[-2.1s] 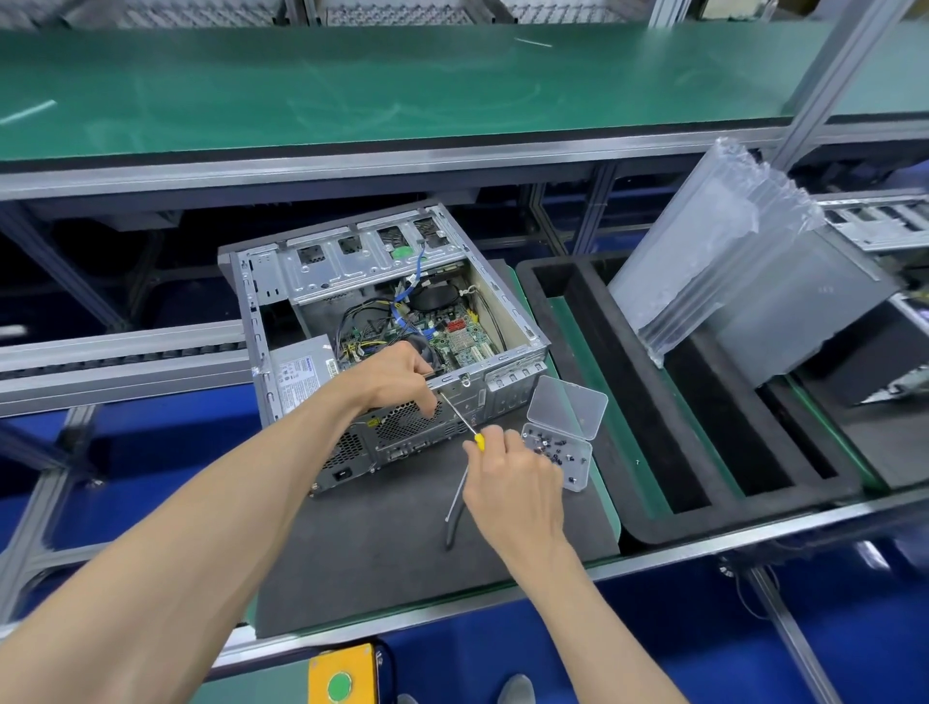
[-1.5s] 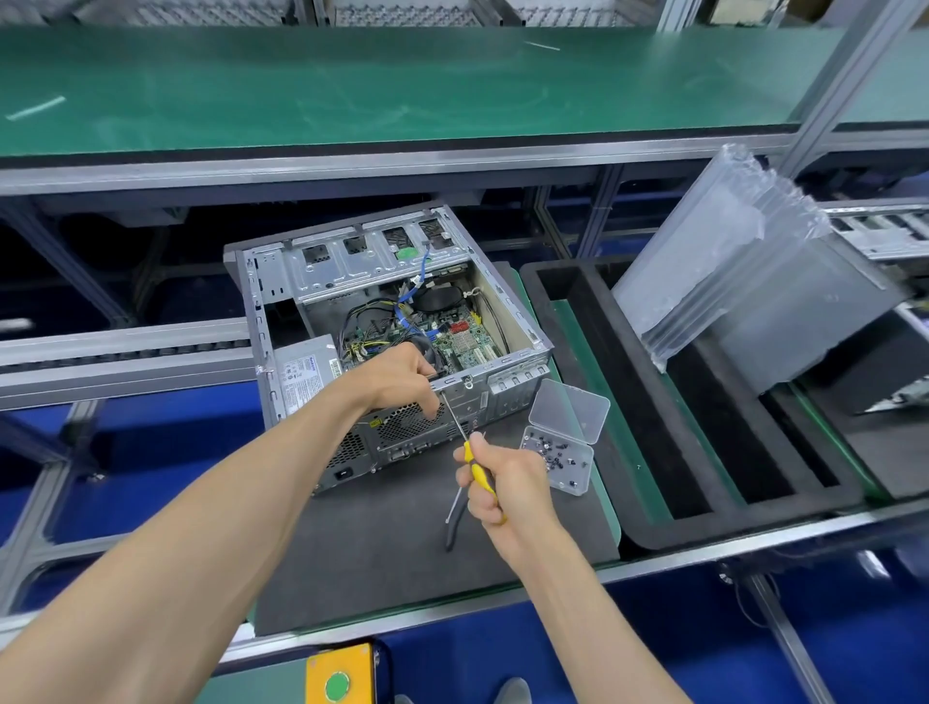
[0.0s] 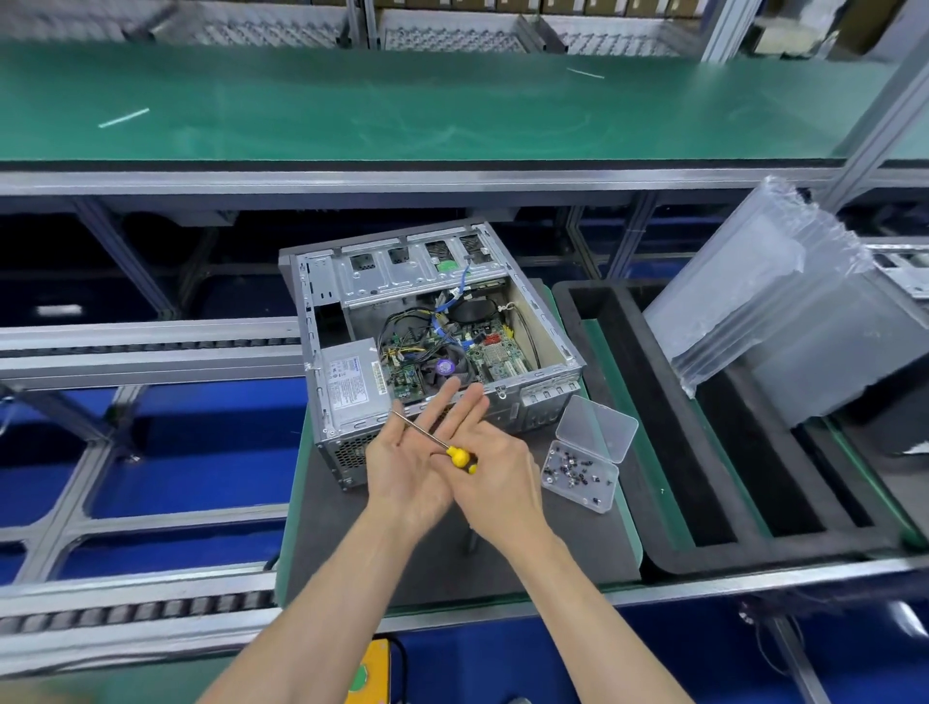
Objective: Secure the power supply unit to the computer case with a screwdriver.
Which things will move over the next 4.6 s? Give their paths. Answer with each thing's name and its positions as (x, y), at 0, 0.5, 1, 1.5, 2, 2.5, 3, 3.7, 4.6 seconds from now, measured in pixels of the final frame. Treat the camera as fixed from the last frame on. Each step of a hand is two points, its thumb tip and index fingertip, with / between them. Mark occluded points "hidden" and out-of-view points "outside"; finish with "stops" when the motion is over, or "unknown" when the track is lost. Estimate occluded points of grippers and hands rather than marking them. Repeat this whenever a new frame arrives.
yellow-handled screwdriver: (453, 453) (469, 425) (478, 412) (453, 437) (461, 435) (488, 467) (460, 510) (446, 502) (440, 505)
small black screw: hidden (419, 465) (412, 422) (405, 378) (410, 381) (457, 408) (434, 462) (427, 466) (422, 460)
left hand: (404, 396)/(466, 389) (426, 406)/(461, 411) (431, 416)/(440, 411) (399, 368)/(413, 368) (407, 371)/(417, 378) (367, 322)/(391, 341) (439, 433)/(410, 404) (448, 428)/(424, 409) (444, 432)/(432, 415)
right hand: (433, 454)/(439, 446) (449, 427)/(450, 430) (458, 414)/(467, 434) (452, 435)/(441, 441) (453, 436)/(448, 422) (484, 470)/(478, 480) (454, 511)/(456, 519) (441, 498)/(441, 507) (438, 501)/(436, 525)

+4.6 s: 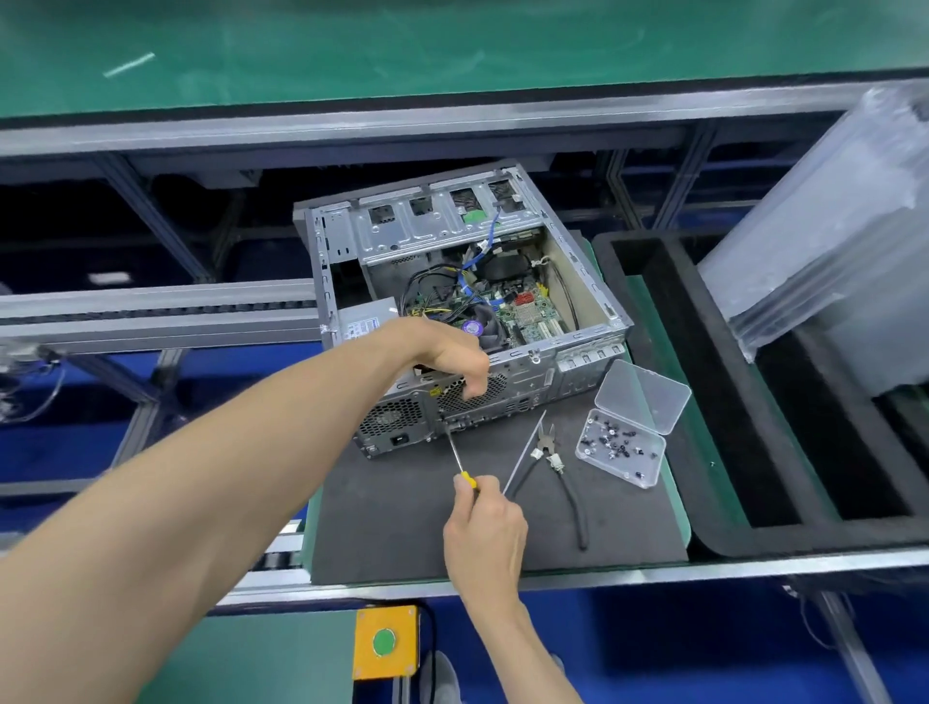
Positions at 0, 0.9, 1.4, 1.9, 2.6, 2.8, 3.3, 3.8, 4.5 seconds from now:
right hand: (465, 473)/(463, 498) (462, 471)/(461, 490) (455, 474)/(467, 494) (452, 472)/(464, 499) (467, 465)/(450, 493) (462, 475)/(456, 504) (471, 465)/(454, 489) (467, 468)/(440, 485) (452, 473)/(462, 491)

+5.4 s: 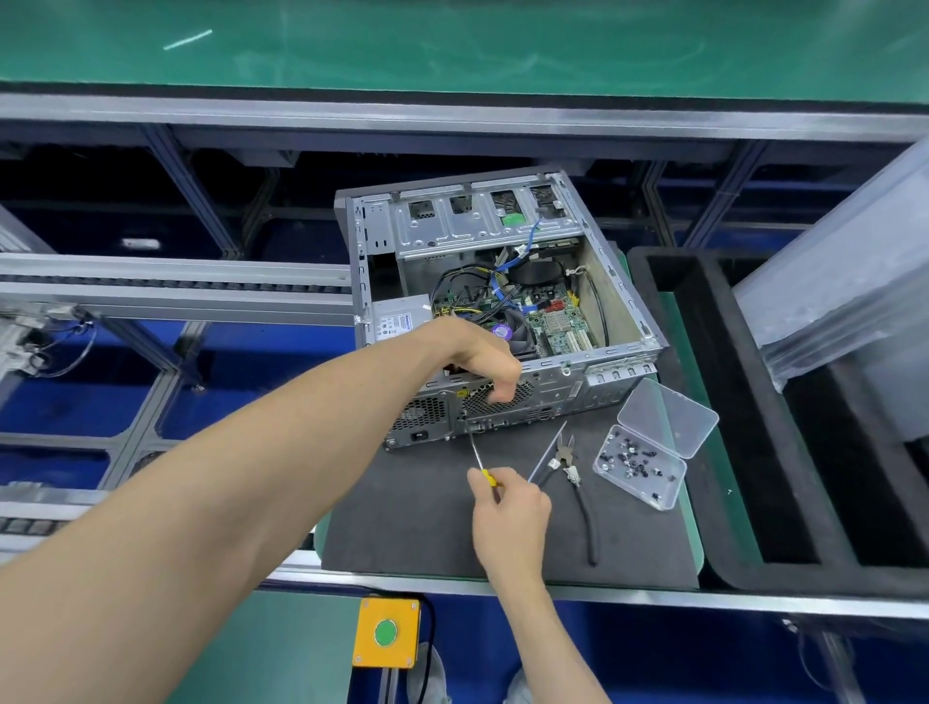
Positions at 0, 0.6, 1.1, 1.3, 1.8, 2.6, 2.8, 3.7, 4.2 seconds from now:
yellow-handled screwdriver: (486, 475) (483, 477) (481, 477) (482, 473) (523, 473) (483, 470) (487, 463) (493, 463) (503, 478)
small black screw: hidden hidden hidden hidden hidden (469, 484) (464, 471) (440, 412) (462, 419)
left hand: (494, 400)/(476, 374) (490, 401)/(489, 380) (491, 402)/(486, 378) (491, 400)/(486, 378) (504, 332)/(501, 366) (441, 407)/(494, 414) (459, 423)/(494, 431) (436, 415)/(446, 404) (461, 413)/(469, 409)
right hand: (480, 470)/(476, 491) (489, 464)/(466, 488) (485, 465)/(472, 488) (491, 461)/(476, 494) (503, 473)/(516, 496) (472, 471)/(462, 465) (478, 464)/(472, 458) (492, 463)/(480, 471) (496, 477)/(491, 474)

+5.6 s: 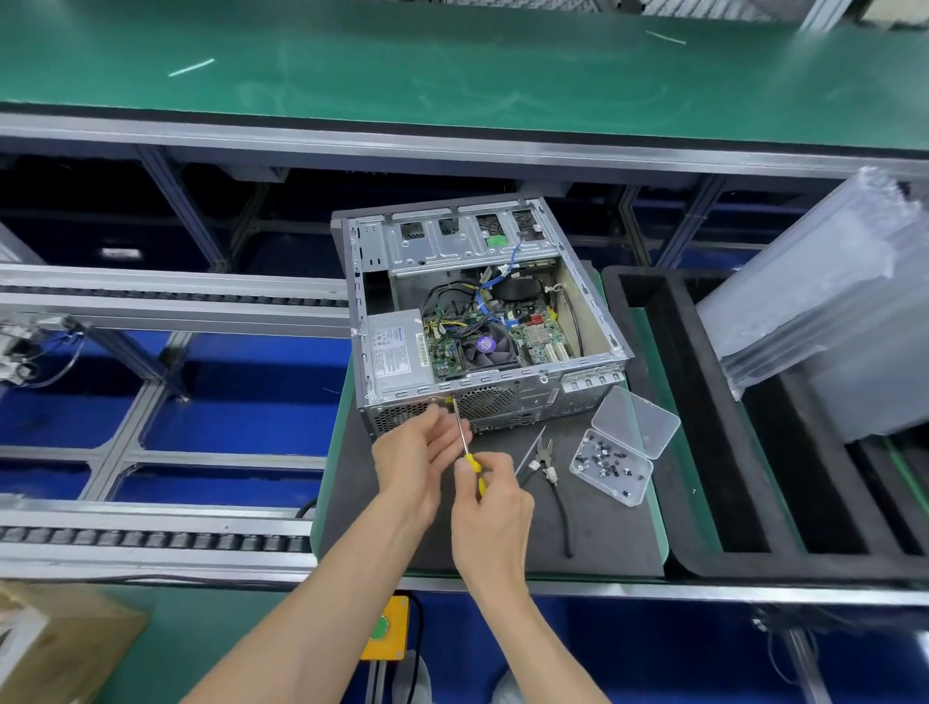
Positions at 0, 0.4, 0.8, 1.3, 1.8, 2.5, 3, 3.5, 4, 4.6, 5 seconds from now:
left hand: (441, 411)/(451, 416) (444, 396)/(438, 377) (451, 407)/(418, 388) stops
right hand: (465, 460)/(466, 466) (481, 452)/(470, 482) (473, 456)/(468, 466) (474, 455)/(466, 460) (475, 450)/(462, 465) (478, 448)/(468, 479) (474, 453)/(470, 482) (477, 451)/(463, 480) stops

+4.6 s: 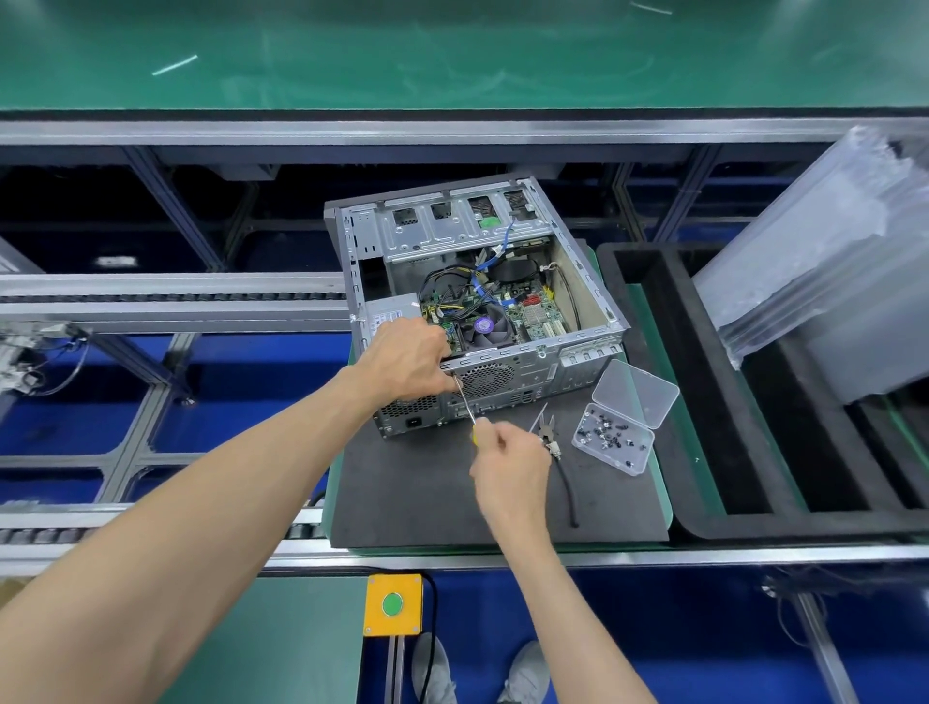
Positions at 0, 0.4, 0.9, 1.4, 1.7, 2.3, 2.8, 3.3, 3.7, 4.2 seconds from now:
yellow-handled screwdriver: (476, 431) (476, 433) (484, 428) (486, 427) (481, 432) (483, 426) (510, 428) (516, 432) (541, 416) (566, 406)
left hand: (449, 379)/(418, 370) (451, 377)/(418, 370) (453, 377)/(419, 369) (452, 377)/(419, 371) (450, 376)/(420, 370) (450, 374)/(420, 369) (458, 369)/(452, 355) (481, 388)/(534, 384) (507, 400)/(535, 391) (531, 406)/(545, 398)
right hand: (483, 423)/(477, 456) (482, 423)/(468, 451) (474, 431)/(488, 445) (475, 437)/(491, 436) (481, 423)/(473, 444) (470, 429)/(487, 433) (504, 420)/(497, 436) (499, 432)/(513, 446) (523, 426)/(533, 437) (543, 408)/(539, 430)

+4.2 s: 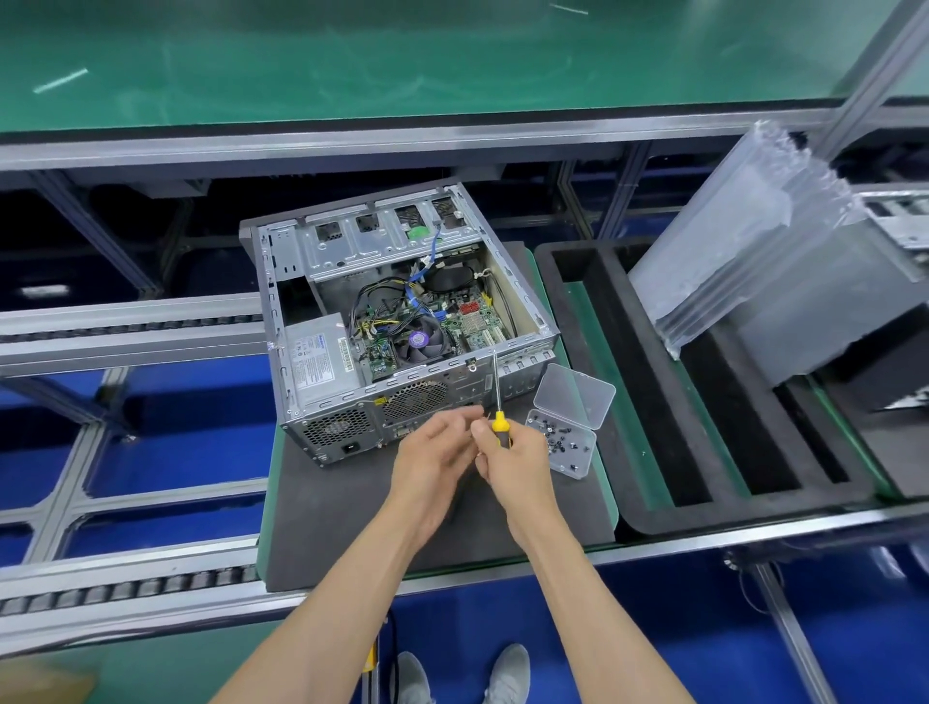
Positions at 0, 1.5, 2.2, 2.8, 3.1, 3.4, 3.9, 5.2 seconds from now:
yellow-handled screwdriver: (499, 420) (488, 463) (477, 457) stops
left hand: (463, 424)/(478, 413) (448, 402)/(458, 412) (463, 391)/(432, 373) (461, 390)/(446, 389) (458, 391)/(436, 384) stops
right hand: (476, 424)/(473, 447) (478, 469)/(486, 465) (471, 456)/(479, 463) (472, 450)/(481, 457) (476, 451)/(477, 468) (474, 455)/(490, 463) (474, 451)/(477, 472) (467, 453)/(475, 466)

